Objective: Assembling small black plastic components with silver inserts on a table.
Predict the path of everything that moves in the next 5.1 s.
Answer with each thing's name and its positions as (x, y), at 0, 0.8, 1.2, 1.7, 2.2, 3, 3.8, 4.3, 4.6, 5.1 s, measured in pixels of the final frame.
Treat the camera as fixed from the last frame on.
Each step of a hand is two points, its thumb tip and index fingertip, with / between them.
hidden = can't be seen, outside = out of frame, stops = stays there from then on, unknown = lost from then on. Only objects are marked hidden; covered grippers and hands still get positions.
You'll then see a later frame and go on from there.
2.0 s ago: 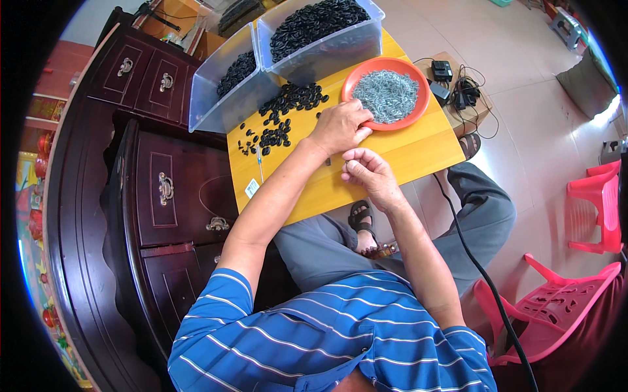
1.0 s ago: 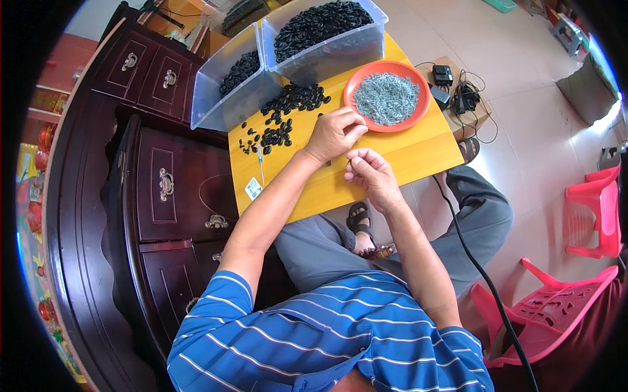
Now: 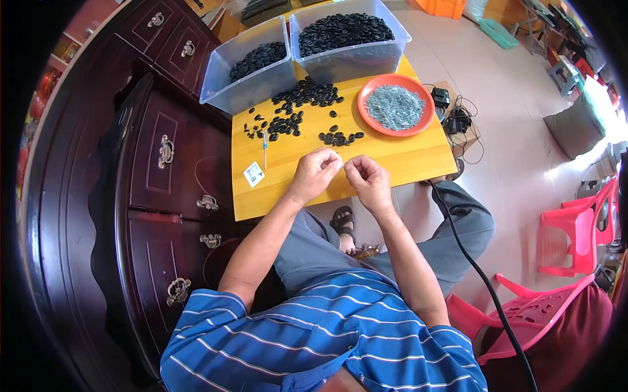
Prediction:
left hand: (340, 164)/(338, 165) (341, 167)/(343, 167) (342, 169)/(342, 169) (339, 165)/(339, 166) (342, 165)/(343, 167) (341, 164)/(343, 167) (337, 166)/(335, 166) (338, 169)/(338, 169) (334, 176)/(332, 178) (333, 179)/(334, 184)

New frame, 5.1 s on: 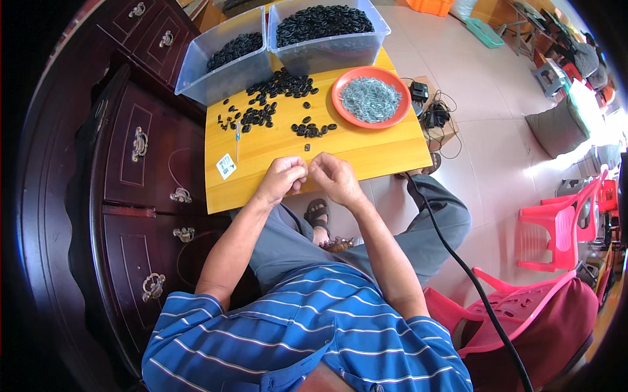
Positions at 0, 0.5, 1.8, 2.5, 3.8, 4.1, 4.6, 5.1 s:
left hand: (304, 171)/(305, 176) (301, 163)/(300, 168) (299, 160)/(298, 168) (308, 169)/(305, 169) (308, 156)/(307, 157) (307, 155)/(307, 156) (306, 157)/(305, 158) (305, 161)/(303, 160)
right hand: (314, 169)/(316, 171) (310, 163)/(310, 167) (382, 111)/(386, 114) (316, 166)/(316, 172) (322, 155)/(319, 151) (319, 157)/(318, 152) (316, 161)/(316, 157) (314, 164)/(315, 161)

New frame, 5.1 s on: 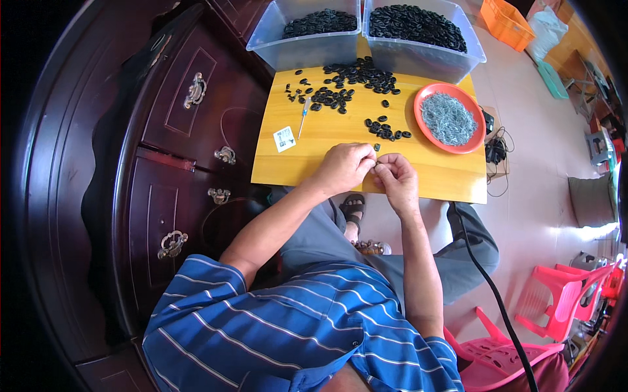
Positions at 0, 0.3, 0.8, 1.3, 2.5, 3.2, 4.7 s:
black oval plastic cap: hidden hidden (372, 131) (372, 131) (375, 152) (364, 148) (374, 155)
left hand: (372, 160)/(369, 159) (372, 156)/(374, 154) (370, 139)/(374, 128) (372, 133)/(372, 129) (374, 158)/(379, 147) (365, 149)/(369, 146) (375, 164)/(379, 151)
right hand: (378, 166)/(379, 162) (382, 164)/(382, 159) (391, 158)/(391, 152) unknown

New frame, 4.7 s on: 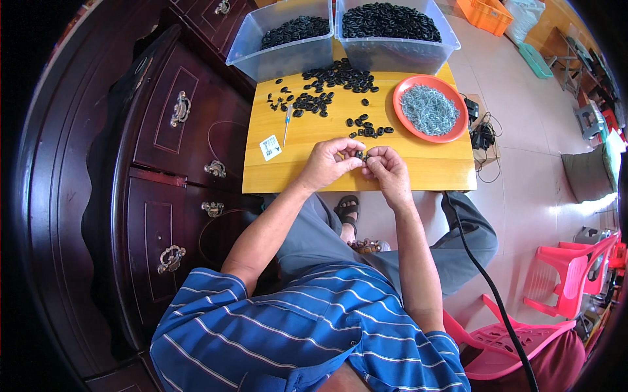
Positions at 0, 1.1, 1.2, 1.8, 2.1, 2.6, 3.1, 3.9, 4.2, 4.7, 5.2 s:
black oval plastic cap: (359, 154) (365, 154) (365, 154) (373, 152) (374, 154) (373, 154) (375, 153) hidden hidden hidden hidden
left hand: (360, 162)/(363, 150) (366, 162)/(371, 151) (366, 162)/(371, 151) (374, 162)/(380, 134) (374, 160)/(379, 147) (373, 161)/(377, 148) (375, 159)/(378, 148) (368, 154)/(367, 146) (321, 97)/(324, 93) (340, 131)/(341, 125) (360, 147)/(358, 140)
right hand: (370, 158)/(370, 154) (371, 157)/(369, 153) (371, 157)/(369, 153) (378, 153)/(373, 151) (384, 154)/(379, 153) (383, 153)/(377, 154) (384, 152)/(378, 153) (375, 152)/(370, 158) (378, 153)/(372, 158) (377, 156)/(372, 161) (382, 152)/(375, 157)

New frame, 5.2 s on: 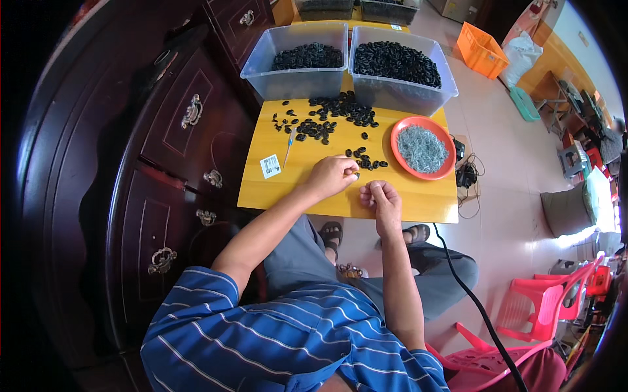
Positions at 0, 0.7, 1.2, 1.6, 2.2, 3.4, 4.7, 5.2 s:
small black plastic base: (356, 175) hidden hidden hidden (394, 175) (376, 177) hidden hidden
left hand: (356, 177)/(354, 170) (370, 180)/(370, 178) (379, 174)/(380, 172) (381, 176)/(384, 173) (386, 177)/(387, 173) (403, 150)/(401, 148) (406, 151)/(402, 150) (395, 158)/(391, 162)
right hand: (375, 184)/(368, 188) (381, 178)/(372, 181) (377, 174)/(375, 172) (386, 173)/(384, 173) (392, 180)/(391, 176) (375, 182)/(374, 176) (377, 180)/(376, 175) (394, 180)/(390, 175)

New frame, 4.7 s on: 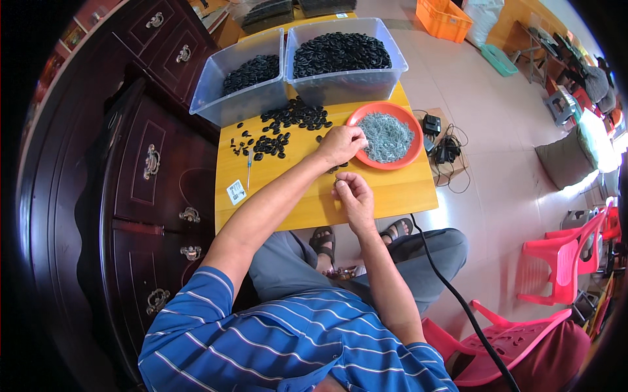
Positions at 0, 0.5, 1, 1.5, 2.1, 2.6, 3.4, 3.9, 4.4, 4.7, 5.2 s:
left hand: (367, 144)/(363, 143) (350, 155)/(349, 161) (335, 179)/(332, 177) (326, 193)/(324, 191) (311, 189)/(311, 194) (303, 196)/(304, 199) (315, 190)/(317, 192) (321, 190)/(322, 192) (322, 191)/(323, 193) (324, 191)/(323, 194) (323, 188)/(324, 185)
right hand: (340, 182)/(338, 177) (357, 178)/(352, 174) (344, 182)/(341, 184) (335, 191)/(334, 195) (327, 198)/(328, 201) (397, 164)/(401, 165) (339, 192)/(337, 186) (335, 192)/(334, 187) (334, 193)/(333, 188) (333, 193)/(333, 189) (338, 189)/(337, 186)

